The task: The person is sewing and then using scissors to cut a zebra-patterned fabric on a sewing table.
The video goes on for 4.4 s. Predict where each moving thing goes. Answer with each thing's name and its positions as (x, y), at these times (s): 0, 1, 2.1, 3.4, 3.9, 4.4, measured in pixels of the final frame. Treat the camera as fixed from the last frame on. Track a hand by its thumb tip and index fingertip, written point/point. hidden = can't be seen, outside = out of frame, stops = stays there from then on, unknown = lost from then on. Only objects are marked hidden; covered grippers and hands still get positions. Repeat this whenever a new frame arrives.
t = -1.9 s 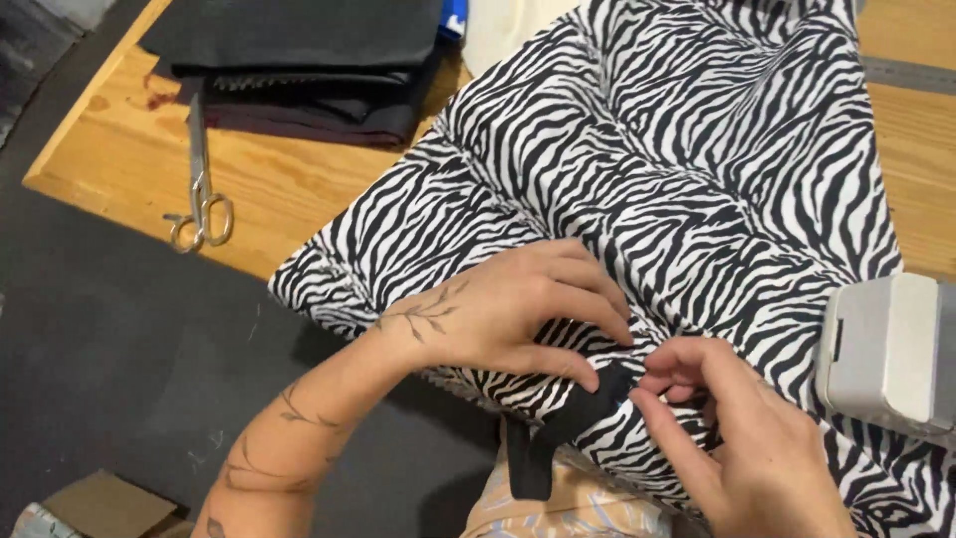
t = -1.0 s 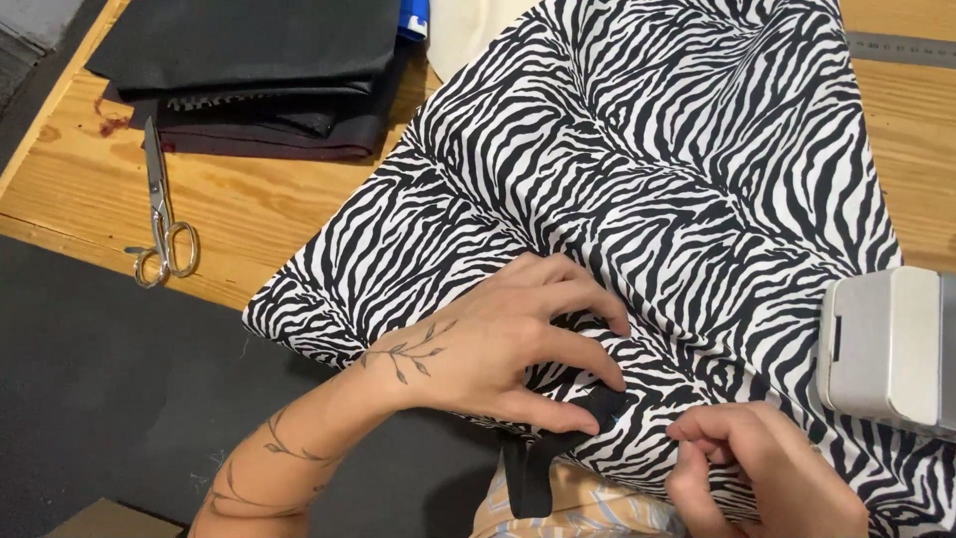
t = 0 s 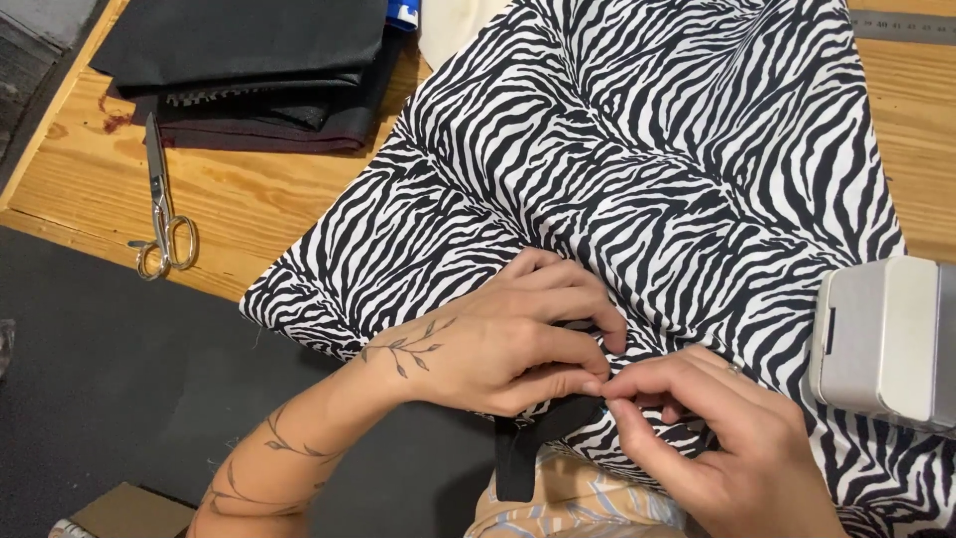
black fabric strap: (545, 427) (554, 433) (551, 434) (544, 427) (523, 479) hidden
yellow-headed pin: (603, 392) (632, 369) (621, 367) (619, 411) (621, 406) hidden
left hand: (597, 387)/(595, 383) (603, 385)/(591, 387) (568, 371)/(598, 387) (588, 358)/(587, 374) (586, 372)/(600, 374) (611, 393)/(602, 395)
right hand: (616, 402)/(614, 398) (652, 381)/(638, 378) (650, 392)/(629, 370) (643, 421)/(635, 408) (638, 418)/(634, 405) (645, 416)/(639, 400)

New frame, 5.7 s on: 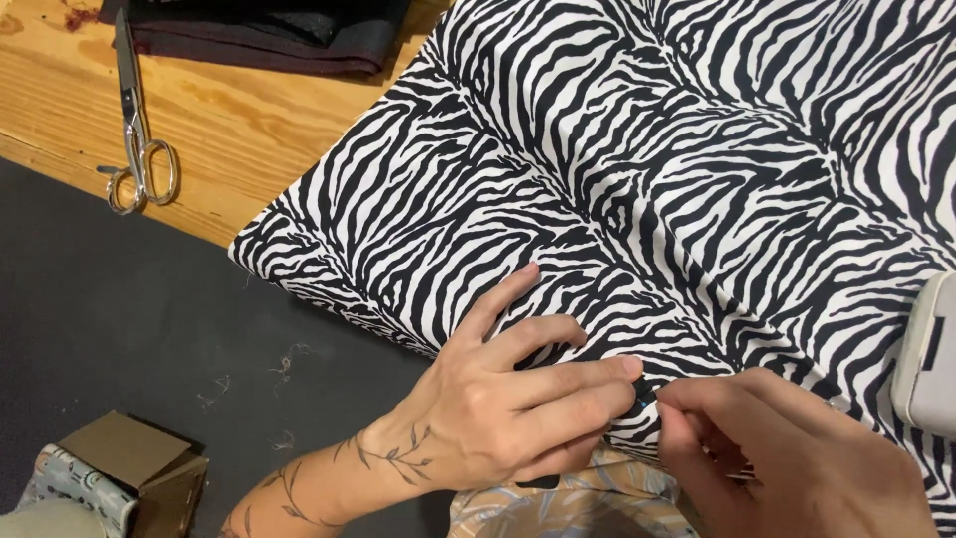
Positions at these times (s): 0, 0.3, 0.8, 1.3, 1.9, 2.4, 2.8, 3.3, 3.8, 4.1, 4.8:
zebra-patterned fabric: (687, 202) (686, 201) (686, 207) (687, 208) (683, 205) (677, 201) (676, 192) (682, 189) (690, 180) (692, 181) (692, 197)
black fabric strap: (545, 480) (540, 474) (539, 477) (541, 479) (544, 464) (574, 371) (567, 372) (573, 372) (576, 371) (577, 373) (576, 384)
left hand: (609, 415)/(630, 386) (611, 415)/(634, 392) (601, 414)/(636, 389) (607, 413)/(640, 388) (622, 400)/(635, 374) (616, 408)/(618, 364) (622, 403)/(613, 368) (630, 394)/(619, 368) (640, 402)/(621, 366) (637, 401)/(622, 367) (641, 416)/(627, 377)
right hand: (692, 397)/(665, 393) (686, 405)/(670, 402) (680, 405)/(667, 401) (680, 402)/(670, 389) (673, 402)/(671, 392) (669, 388)/(668, 388) (668, 374)/(667, 387) (672, 387)/(671, 390) (663, 391)/(667, 382) (666, 386)/(665, 383) (673, 380)/(665, 378)

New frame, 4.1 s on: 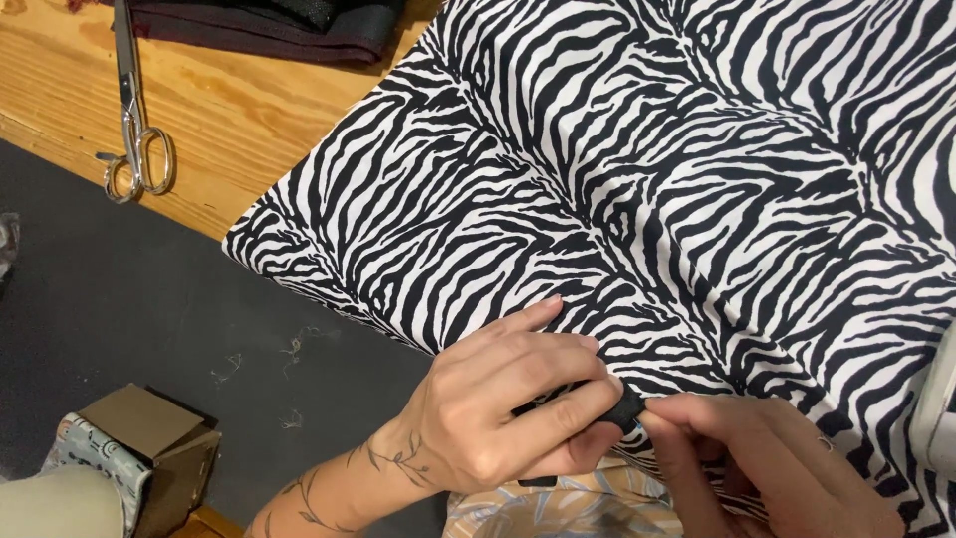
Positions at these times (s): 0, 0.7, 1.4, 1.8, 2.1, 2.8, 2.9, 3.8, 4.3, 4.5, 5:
zebra-patterned fabric: (695, 194) (692, 213) (692, 227) (701, 224) (700, 221) (703, 226) (702, 226) (706, 211) (704, 207) (704, 207) (695, 201)
black fabric strap: (560, 393) (559, 404) (571, 436) (563, 440) (558, 445) (541, 414) (538, 412) (566, 429) (568, 431) (569, 432) (577, 429)
blue-headed pin: (638, 424) (638, 424) (638, 424) (638, 424) (637, 429) (630, 425) (632, 420) (654, 442) (656, 449) (652, 441) (644, 431)
left hand: (621, 429)/(608, 389) (624, 444)/(613, 400) (613, 447)/(598, 402) (594, 446)/(595, 419) (599, 461)/(575, 442) (611, 457)/(612, 432) (615, 456)/(611, 429) (637, 453)/(607, 429) (623, 437)/(607, 429) (620, 435)/(605, 427) (614, 425)/(603, 405)
right hand: (658, 406)/(657, 404) (664, 401)/(656, 399) (669, 434)/(690, 415) (686, 440)/(689, 435) (647, 433)/(663, 421) (649, 431)/(674, 441) (653, 439)/(692, 455) (672, 442)/(726, 498) (672, 459)/(736, 510) (668, 456)/(732, 516) (657, 437)/(738, 530)

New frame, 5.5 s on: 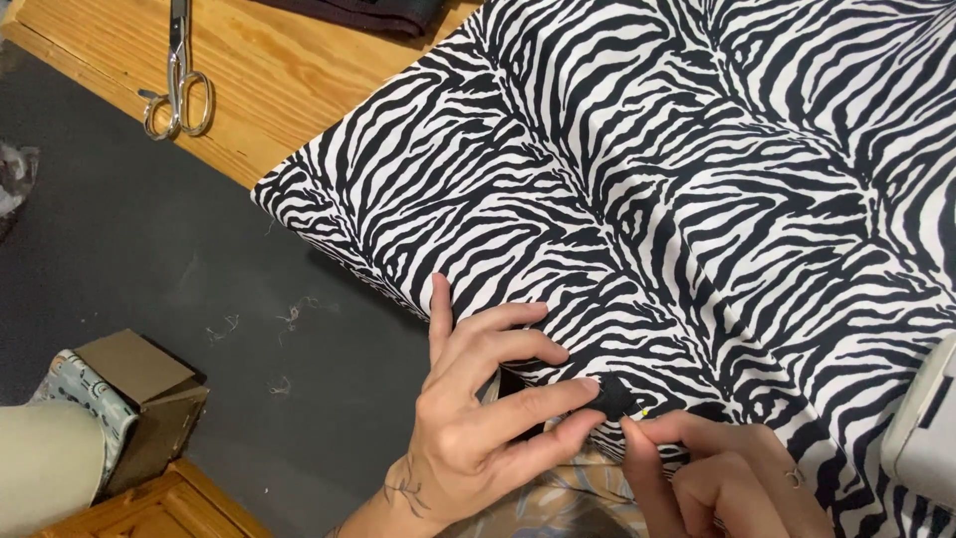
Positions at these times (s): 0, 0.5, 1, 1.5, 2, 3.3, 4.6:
zebra-patterned fabric: (695, 202) (701, 207) (709, 208) (710, 207) (718, 206) (708, 208) (702, 196)
left hand: (598, 409)/(592, 391) (603, 416)/(582, 396) (609, 409)/(599, 398) (605, 403)/(602, 400) (607, 391)/(600, 407) (597, 397)/(594, 403) (575, 438)/(586, 428)
right hand: (635, 427)/(694, 531) (641, 431)/(700, 518) (633, 432)/(675, 462) (635, 437)/(691, 498) (627, 437)/(693, 509) (626, 416)/(683, 502) (641, 410)/(646, 387)

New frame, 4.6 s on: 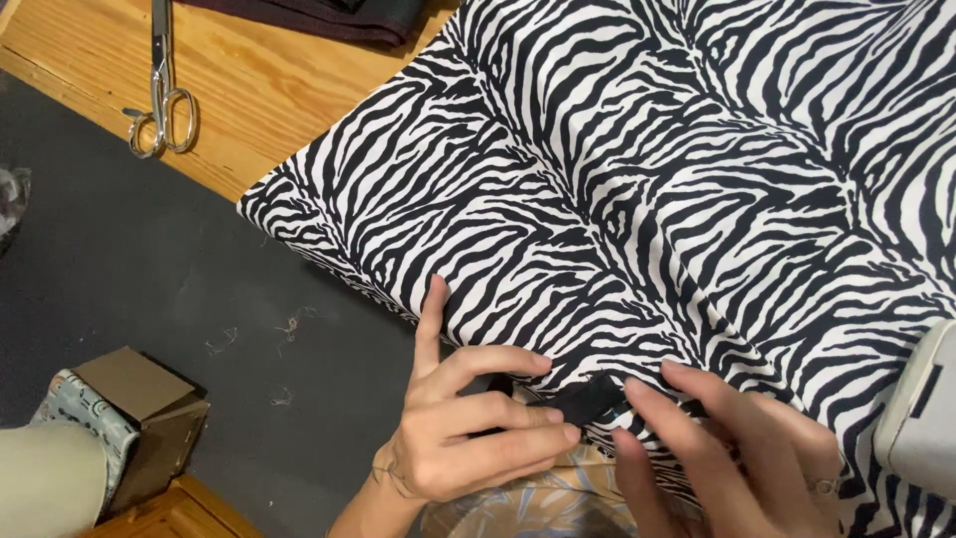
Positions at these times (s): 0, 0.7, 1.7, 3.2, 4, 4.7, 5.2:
zebra-patterned fabric: (684, 197) (691, 201) (726, 218) (697, 205) (756, 264) (644, 319) (632, 348)
black fabric strap: (553, 400) (551, 411) (561, 373) (629, 326) (569, 389) (539, 369) (499, 397)
left hand: (566, 444)/(577, 432) (574, 464)/(531, 435) (661, 336)/(651, 326) (594, 360)/(614, 338) (663, 379)/(722, 330) (643, 376)/(638, 352) (590, 371)/(593, 392)
right hand: (632, 412)/(636, 389) (614, 425)/(647, 383) (690, 422)/(653, 367) (712, 381)/(671, 348) outside outside outside/(909, 526)

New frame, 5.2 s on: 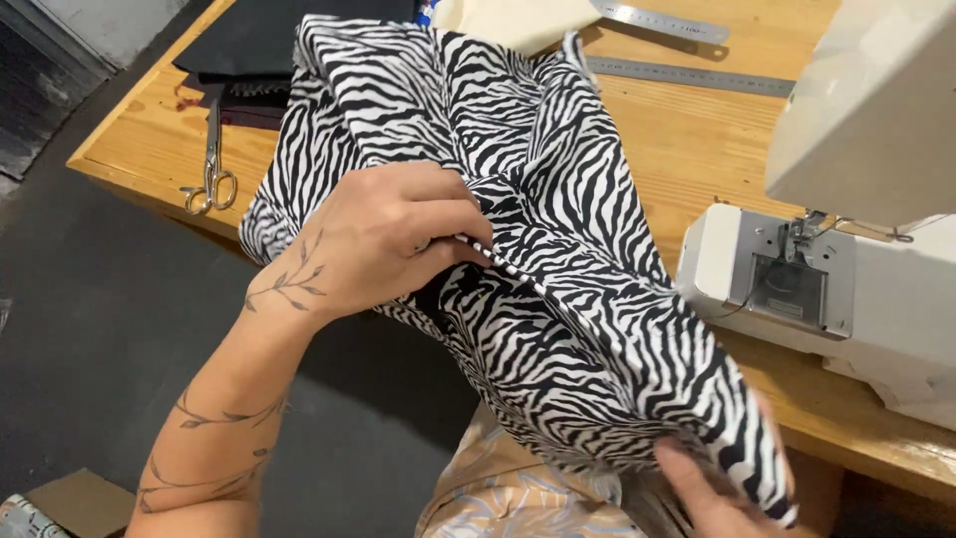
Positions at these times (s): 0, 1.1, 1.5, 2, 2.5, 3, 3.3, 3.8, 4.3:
zebra-patterned fabric: (515, 254) (563, 395) (566, 373) (634, 384) (618, 354) (603, 348) (603, 351) (619, 351) (611, 346)
black fabric strap: (441, 291) (551, 509) (512, 480) (686, 497) (680, 449) (668, 422) (674, 426) (682, 422) (670, 409)
left hand: (479, 238)/(478, 241) (787, 500)/outside (771, 379)/(722, 363) (761, 328)/(748, 324) (708, 340)/(699, 334) (704, 344)/(702, 339) stops
right hand: (662, 447)/(726, 368) (789, 452)/(786, 431) (728, 515)/(779, 517) outside outside outside outside outside outside

